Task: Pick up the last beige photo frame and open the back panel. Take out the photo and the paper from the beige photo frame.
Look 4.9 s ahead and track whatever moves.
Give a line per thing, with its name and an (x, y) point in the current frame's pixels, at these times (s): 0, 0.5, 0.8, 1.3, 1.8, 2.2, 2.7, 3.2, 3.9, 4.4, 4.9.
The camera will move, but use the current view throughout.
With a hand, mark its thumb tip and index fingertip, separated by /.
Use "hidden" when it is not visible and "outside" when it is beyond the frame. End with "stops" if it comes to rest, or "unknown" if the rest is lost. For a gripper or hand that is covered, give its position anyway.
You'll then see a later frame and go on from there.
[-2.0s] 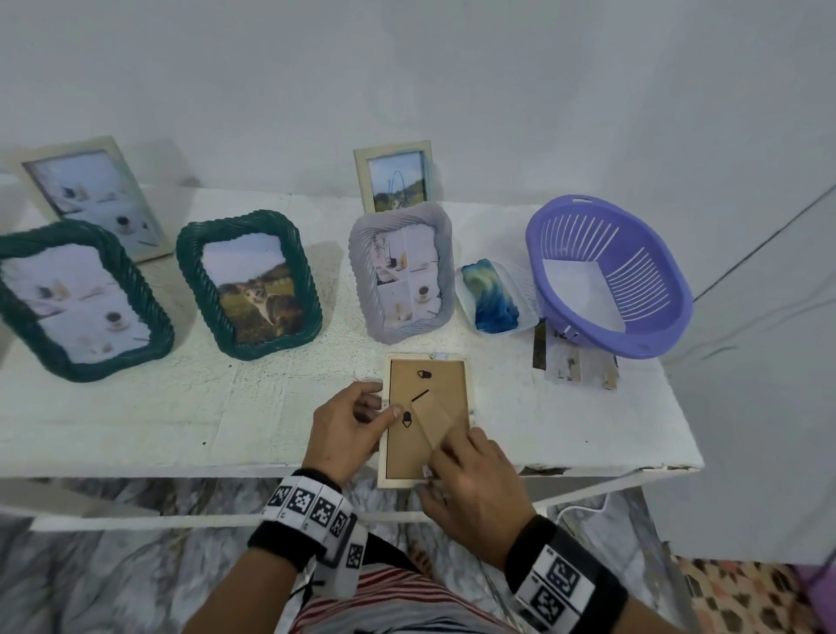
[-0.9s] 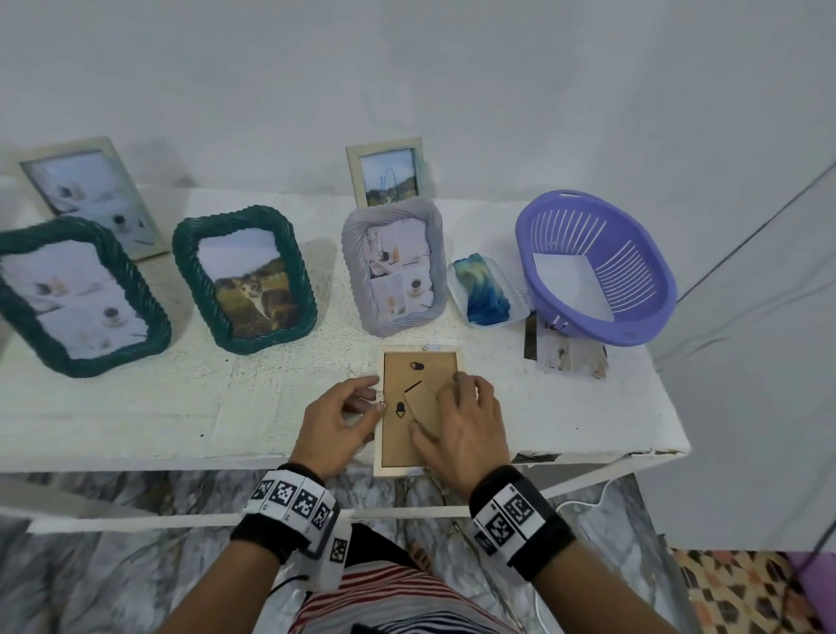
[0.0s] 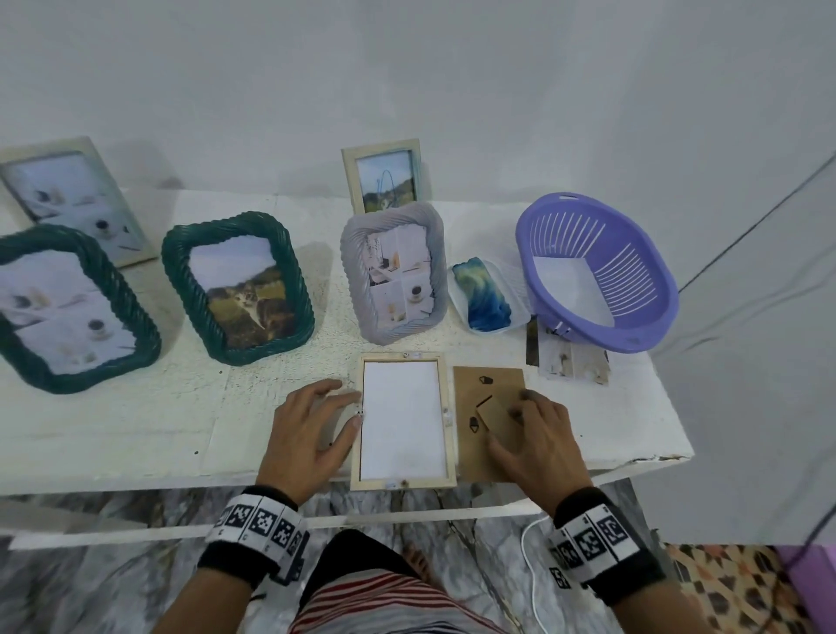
still-life collage print: (402, 420) (402, 420) (396, 421) (394, 411) (404, 404) (435, 373) (449, 369) (527, 354) (575, 364) stops
left hand: (355, 421)/(358, 400) (355, 423)/(357, 403) (356, 422)/(357, 404) (353, 420)/(355, 399) (379, 399)/(375, 370) (415, 383)/(419, 377) (418, 369)/(443, 368) (501, 348)/(508, 342) (553, 330)/(542, 331) (539, 287)/(542, 294) (547, 288)/(541, 283)
right hand: (488, 437)/(511, 417) (371, 464)/(391, 374) (364, 472)/(390, 371) (364, 457)/(396, 359) (382, 445)/(410, 354) (453, 395)/(492, 331) (513, 368)/(513, 337) (614, 326)/(617, 308) (613, 343)/(611, 327) (622, 280)/(611, 268) (554, 274)/(557, 249)

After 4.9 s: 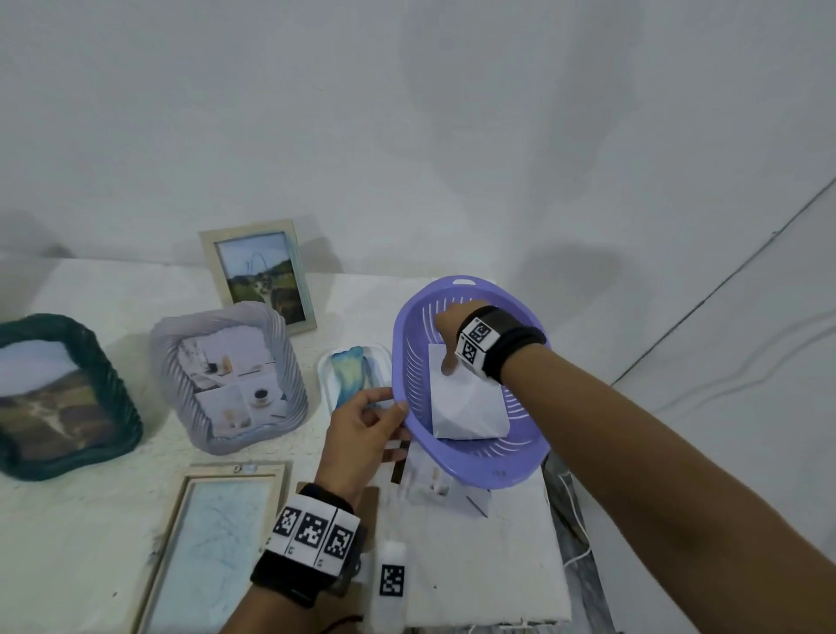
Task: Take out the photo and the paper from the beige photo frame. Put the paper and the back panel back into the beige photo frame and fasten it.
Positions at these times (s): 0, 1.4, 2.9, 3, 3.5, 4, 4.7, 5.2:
brown back panel: (359, 523) (359, 523) (359, 523) (359, 523) (332, 557) (233, 564) (200, 566) (190, 570)
cat photo with white back: (466, 392) (256, 488) outside outside outside outside hidden hidden
purple plastic basket: (470, 382) (486, 370) stops
left hand: (402, 400)/(400, 392) (263, 440)/(275, 429) (132, 579)/(155, 539) stops
right hand: (443, 368)/(451, 338) (354, 388)/(368, 349) (221, 566)/(242, 532) (244, 560)/(266, 527) (311, 571)/(351, 549) (222, 580)/(256, 561) (249, 556)/(246, 536) (251, 567)/(253, 553)

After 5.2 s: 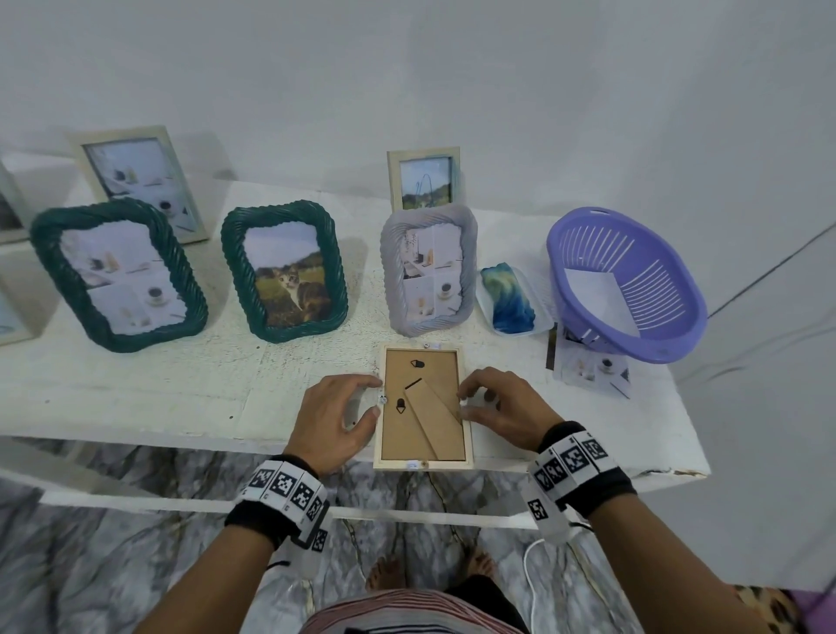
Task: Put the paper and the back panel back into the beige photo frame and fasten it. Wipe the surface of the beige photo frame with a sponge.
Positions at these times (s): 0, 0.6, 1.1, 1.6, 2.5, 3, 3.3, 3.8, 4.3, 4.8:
beige photo frame: (423, 405) (423, 405) (423, 405) (423, 405) (423, 405) (423, 405) (423, 405) (415, 409) (489, 405) (455, 395)
cat photo with white back: hidden hidden hidden hidden hidden hidden hidden hidden (495, 404) (472, 383)
left hand: (376, 409)/(380, 386) (374, 410)/(392, 394) (374, 409)/(394, 392) (376, 408)/(392, 386) (374, 409)/(390, 387) (375, 409)/(392, 386) (375, 408)/(392, 387) (360, 388)/(375, 370) (422, 353)/(442, 355) (408, 353)/(409, 329)
right hand: (458, 412)/(460, 401) (450, 406)/(464, 399) (446, 379)/(452, 360) (449, 372)/(438, 345) (412, 446)/(427, 367) (405, 461)/(425, 387) (413, 442)/(426, 385) (433, 412)/(439, 374) (507, 371)/(503, 359) (504, 359)/(492, 352)

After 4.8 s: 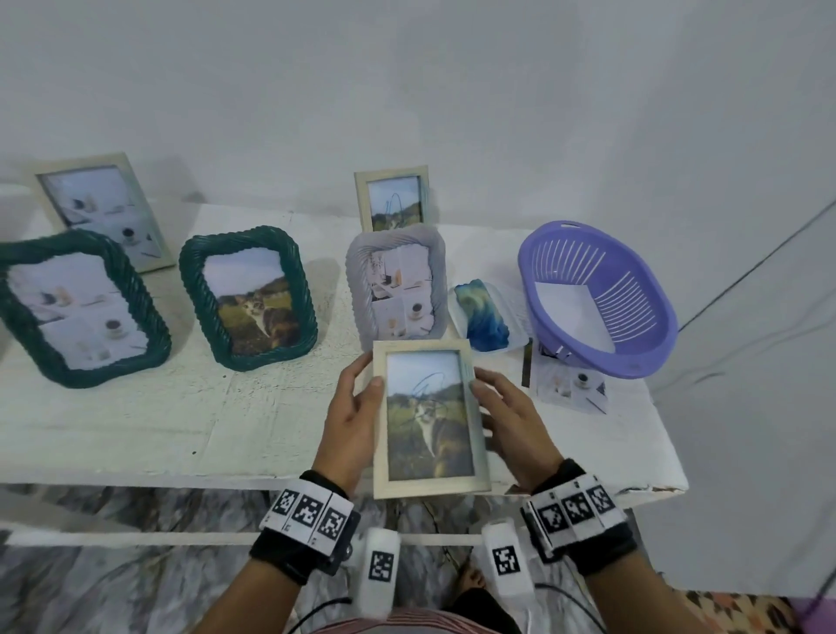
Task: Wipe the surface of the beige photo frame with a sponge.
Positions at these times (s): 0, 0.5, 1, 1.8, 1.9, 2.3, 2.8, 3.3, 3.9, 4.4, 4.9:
beige photo frame: (428, 418) (388, 410) (388, 410) (389, 415) (390, 416) (390, 416) (387, 417) (375, 409) (373, 408) (384, 408) (387, 398)
cat photo with white back: (428, 416) (387, 409) (388, 410) (386, 415) (387, 416) (388, 416) (386, 414) (375, 406) (373, 405) (383, 407) (388, 396)
blue-green sponge: (481, 315) (471, 297) (479, 326) (386, 395) (380, 413) (383, 396) (366, 414) (359, 406) (390, 406) (394, 389) (399, 349)
left hand: (375, 378)/(376, 353) (335, 371)/(335, 336) (347, 370)/(337, 333) (350, 371)/(341, 332) (347, 372)/(340, 332) (350, 370)/(343, 331) (346, 368)/(342, 332) (334, 358)/(332, 326) (330, 360)/(324, 325) (338, 363)/(334, 330) (345, 349)/(340, 315)
right hand: (473, 381)/(462, 373) (470, 308)/(472, 293) (482, 330)/(476, 310) (403, 430)/(381, 397) (399, 445)/(375, 417) (402, 433)/(378, 402) (389, 443)/(360, 420) (383, 440)/(357, 416) (403, 436)/(389, 410) (402, 419)/(391, 394) (421, 385)/(401, 362)

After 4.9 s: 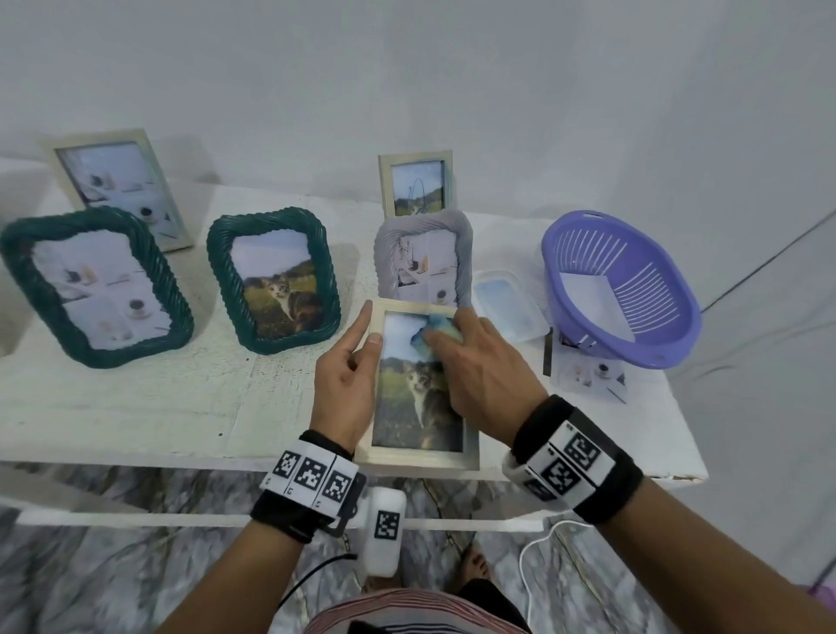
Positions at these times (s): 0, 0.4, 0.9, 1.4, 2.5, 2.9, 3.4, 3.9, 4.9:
beige photo frame: (419, 384) (405, 385) (407, 389) (412, 383) (419, 375) (426, 379) (469, 375) (412, 244) (266, 151)
cat photo with white back: (419, 382) (404, 383) (405, 388) (411, 381) hidden hidden (469, 373) (412, 244) (266, 152)
blue-green sponge: (435, 335) (445, 371) (510, 283) (497, 290) (506, 303) stops
left hand: (378, 334)/(371, 300) (360, 337)/(352, 302) (361, 344)/(355, 307) (362, 340)/(359, 302) (434, 358)/(443, 370) (439, 366)/(420, 341) (375, 296)/(440, 343) (306, 150)/(391, 238) (253, 104)/(257, 141)
right hand: (453, 372)/(432, 349) (470, 390)/(436, 372) (511, 290)/(512, 256) (501, 312)/(497, 283) (430, 409)/(439, 358) (470, 384)/(454, 375) (524, 340)/(474, 381) (479, 209)/(461, 199) (302, 112)/(308, 114)

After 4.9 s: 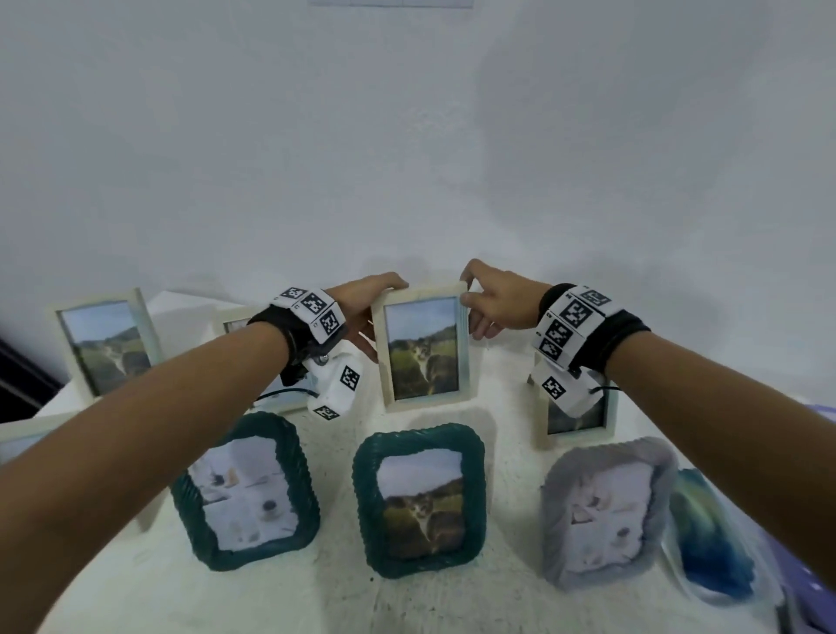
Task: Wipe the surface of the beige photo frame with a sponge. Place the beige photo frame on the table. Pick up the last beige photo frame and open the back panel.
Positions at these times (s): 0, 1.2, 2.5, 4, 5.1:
beige photo frame: (423, 346) (421, 376) stops
cat photo with white back: (423, 348) (425, 377) stops
beige photo frame: (575, 399) (575, 399) outside outside outside
left hand: (411, 288)/(408, 320) (470, 262)/(467, 268) (752, 337)/(748, 350) outside outside
right hand: (461, 295)/(463, 292) (537, 272)/(526, 263) outside/(791, 408) outside outside

